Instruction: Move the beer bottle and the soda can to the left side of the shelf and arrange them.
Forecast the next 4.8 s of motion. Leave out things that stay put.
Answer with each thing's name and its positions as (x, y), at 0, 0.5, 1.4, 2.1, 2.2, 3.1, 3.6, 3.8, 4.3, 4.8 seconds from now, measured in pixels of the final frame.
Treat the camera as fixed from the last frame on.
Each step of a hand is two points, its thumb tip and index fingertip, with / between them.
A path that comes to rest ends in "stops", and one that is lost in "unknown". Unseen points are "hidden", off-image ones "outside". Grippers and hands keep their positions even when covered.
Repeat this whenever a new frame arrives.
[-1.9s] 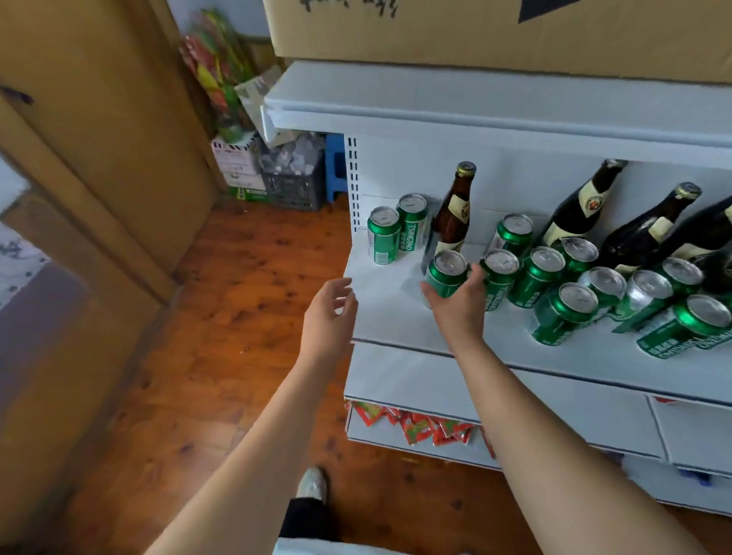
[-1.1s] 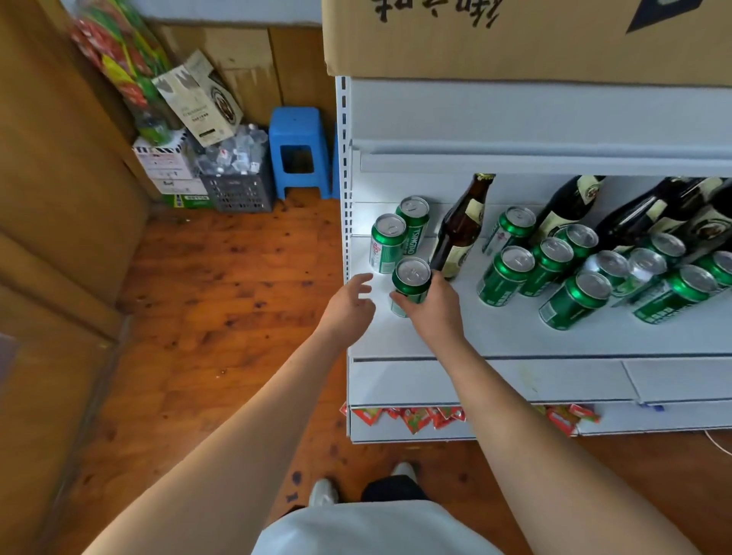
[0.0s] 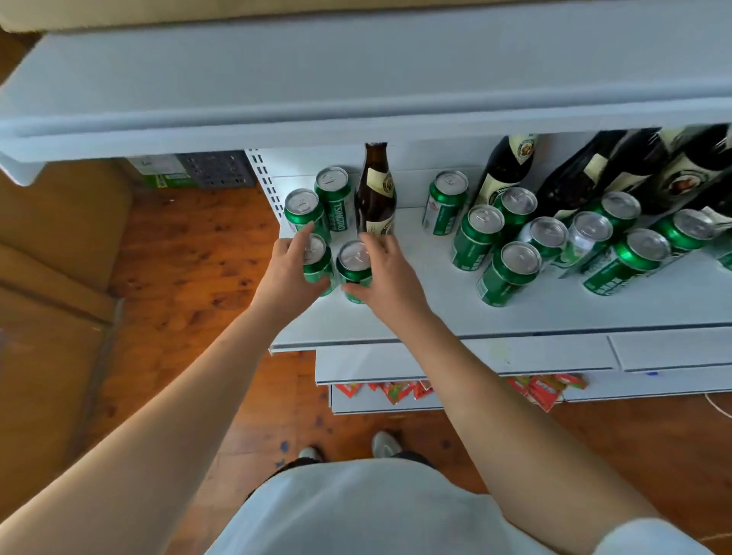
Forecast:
brown beer bottle: (375, 195) (375, 195) (375, 195) (376, 204) (381, 203) outside outside outside stops
green Tsingtao can: (477, 237) (477, 237) (427, 275) (401, 273) stops
green Tsingtao can: (509, 272) (509, 272) (455, 240) (422, 241) stops
left hand: (331, 278)/(312, 225) (452, 233)/(445, 199) (438, 295)/(420, 253) (395, 271)/(358, 231) (393, 263)/(352, 226) (713, 299)/(713, 232) (717, 251)/(690, 196) (707, 246)/(676, 203) (611, 228)/(593, 202) (564, 248)/(530, 218)
right hand: (342, 287)/(360, 237) (496, 269)/(551, 261) (439, 255)/(462, 225) (350, 170)/(372, 177) (375, 164)/(388, 178) outside outside outside outside (634, 254)/(642, 222)

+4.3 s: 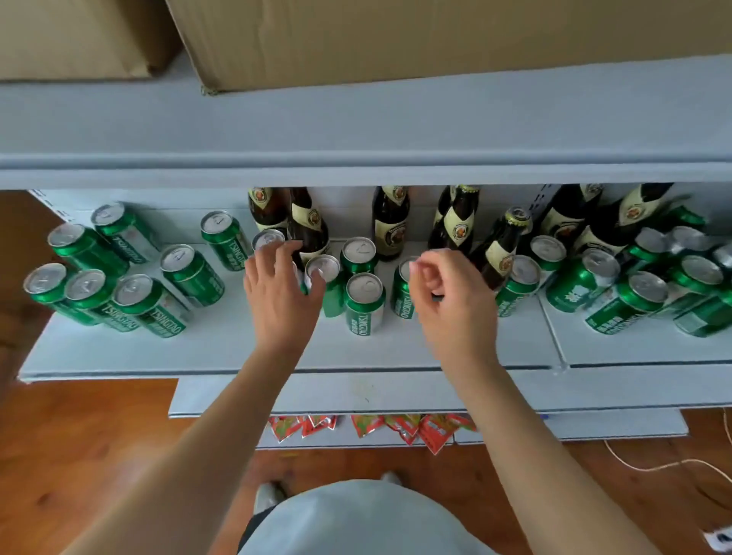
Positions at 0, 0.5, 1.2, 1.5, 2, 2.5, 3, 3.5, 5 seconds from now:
green Tsingtao can: (270, 245) (270, 245) (270, 245) (270, 250) (269, 258) (279, 261) (207, 214) (134, 233) (151, 239)
green beer can: (281, 290) (278, 293) (87, 250) (85, 241) (339, 323) (367, 309) stops
green Tsingtao can: (365, 303) (358, 299) (210, 291) (200, 275) (200, 275) (200, 275) (200, 275) (204, 283) (194, 282)
left hand: (314, 271)/(295, 246) (286, 288)/(265, 259) (75, 243)/(58, 215) (88, 237)/(58, 203) (248, 263)/(249, 244) (286, 259)/(260, 243) (171, 195)/(149, 204) (126, 233)/(106, 210) (64, 233)/(57, 211)
right hand: (418, 263)/(426, 264) (339, 296)/(361, 266) (192, 296)/(207, 259) (204, 271)/(207, 236) (310, 333)/(348, 312) (357, 334)/(395, 313) (256, 300)/(251, 279) (191, 286)/(206, 247) (174, 253)/(205, 234)

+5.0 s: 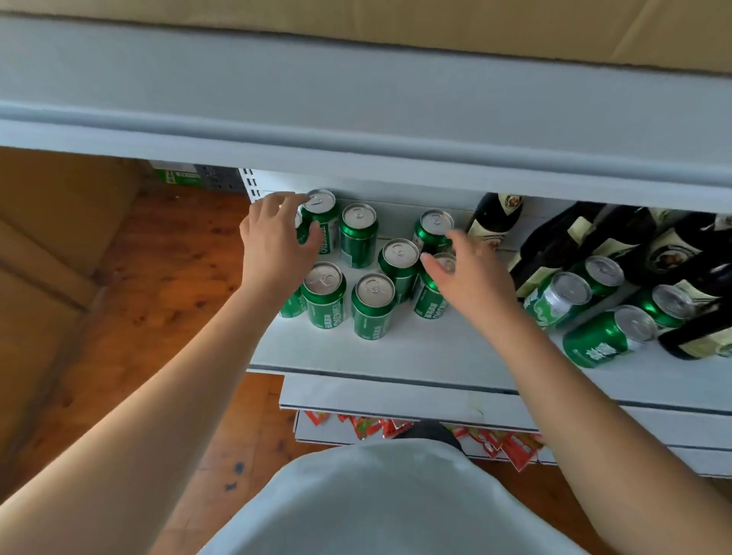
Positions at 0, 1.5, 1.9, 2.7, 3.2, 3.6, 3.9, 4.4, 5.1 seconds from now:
green and silver can: (556, 301) (556, 301) (556, 301) (556, 301) (556, 301) (556, 301) (573, 300) (567, 312) (562, 313)
green Tsingtao can: (597, 280) (645, 266) (492, 220) (329, 246) stops
green Tsingtao can: (660, 308) (660, 308) (660, 308) (660, 308) (660, 308) (660, 308) (660, 308) (662, 321) (610, 276)
left hand: (315, 220)/(303, 195) (507, 293)/(513, 273) (403, 288)/(370, 263) (357, 304)/(329, 272) (449, 284)/(451, 254) (560, 317)/(562, 279) (586, 318)/(571, 269) (588, 323)/(564, 277) (447, 293)/(421, 261)
right hand: (426, 254)/(448, 236) (683, 239)/(662, 230) (495, 199)/(510, 222) (322, 259)/(325, 224) (564, 244)/(566, 247) (590, 316)/(631, 277) (607, 358)/(631, 302) (699, 319)/(665, 289) (610, 300)/(614, 231)

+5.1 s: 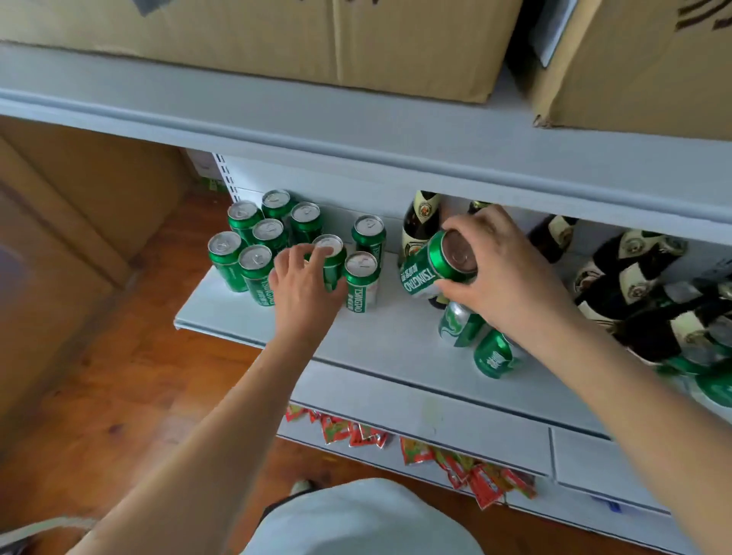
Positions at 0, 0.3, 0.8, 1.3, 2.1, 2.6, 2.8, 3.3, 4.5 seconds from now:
brown beer bottle: (420, 223) (420, 223) (420, 223) (420, 223) (420, 223) (420, 223) (426, 237) (428, 243) (533, 261)
brown beer bottle: (460, 244) (460, 244) (460, 244) (460, 244) (509, 270) (560, 278) stops
green beer can: (498, 352) (498, 352) (498, 352) (498, 352) (498, 352) (498, 352) (498, 352) (498, 352) (600, 388)
green and silver can: (461, 324) (461, 324) (461, 324) (461, 324) (461, 324) (461, 324) (461, 324) (461, 324) (537, 350)
green Tsingtao can: (437, 263) (388, 267) (375, 250) (382, 254) stops
left hand: (342, 277)/(325, 249) (319, 289)/(305, 243) (312, 299)/(304, 242) (388, 271)/(389, 240) (534, 266)/(505, 245) (545, 296)/(521, 257) (458, 218)/(433, 205) (448, 203)/(430, 204) (543, 367)/(535, 315)
right hand: (437, 284)/(444, 227) (392, 275)/(396, 242) (379, 257)/(377, 224) (480, 278)/(495, 263) (484, 344)/(537, 308) (539, 338)/(565, 311) (514, 323)/(547, 294) (489, 331)/(525, 302) (596, 392)/(637, 368)

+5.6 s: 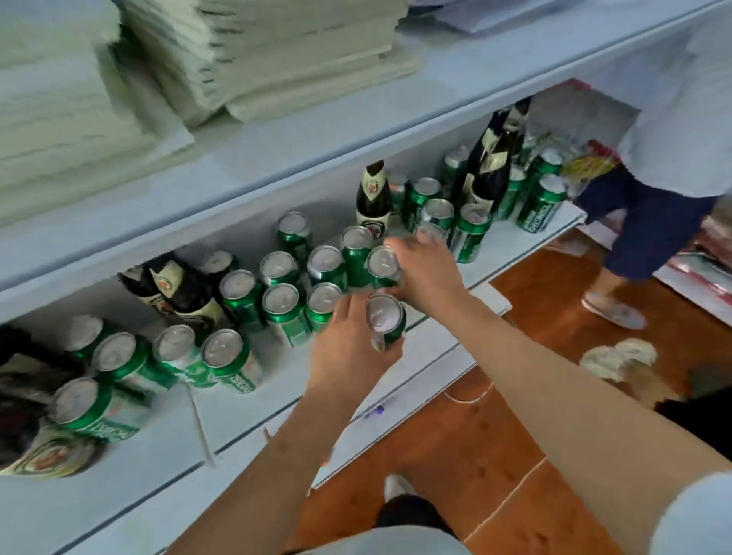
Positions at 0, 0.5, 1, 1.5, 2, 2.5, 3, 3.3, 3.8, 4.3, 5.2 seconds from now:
green beer can: (383, 269) (422, 257) (422, 257) (422, 257) (422, 257) (422, 257) hidden hidden hidden hidden hidden
green and silver can: (385, 320) (409, 265) (417, 264) (428, 262) (428, 262) hidden hidden hidden hidden hidden hidden
green Tsingtao can: (469, 232) (479, 225) (483, 230) (407, 230) (358, 232) (315, 288) outside outside outside outside outside
green Tsingtao can: (422, 199) (422, 199) (422, 199) (422, 194) (428, 181) (386, 267) outside outside outside outside outside
left hand: (402, 336)/(373, 292) (406, 289)/(383, 252) (430, 266)/(407, 223) (428, 243)/(397, 235) (384, 239)/(353, 234) (339, 288)/(309, 265) outside outside outside outside (79, 510)/(67, 461)
right hand: (380, 294)/(391, 249) (471, 223)/(494, 208) (469, 228)/(493, 214) (427, 167)/(440, 170) (421, 164)/(445, 164) (380, 219)/(388, 230) outside outside outside outside (51, 409)/(91, 359)

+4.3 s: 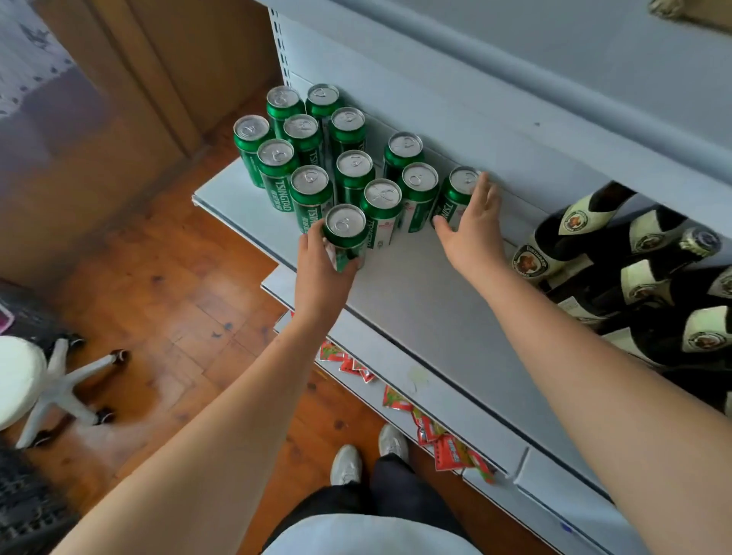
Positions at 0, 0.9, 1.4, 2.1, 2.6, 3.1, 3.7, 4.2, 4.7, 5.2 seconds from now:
green Tsingtao can: (703, 433) (703, 433) (712, 432) outside (579, 474) (480, 398) (399, 257) stops
green Tsingtao can: outside outside outside outside (709, 439) (633, 434) (435, 229) stops
left hand: (357, 258)/(330, 221) outside (725, 508)/outside outside (643, 531)/(591, 459) (527, 429)/(475, 387) (410, 281)/(386, 244) (559, 396)/(560, 379) outside (662, 532)/(698, 526)
right hand: (435, 214)/(485, 174) outside outside outside (713, 452)/outside (641, 471)/(678, 398) (429, 240)/(446, 189) (675, 311)/(669, 293) outside outside

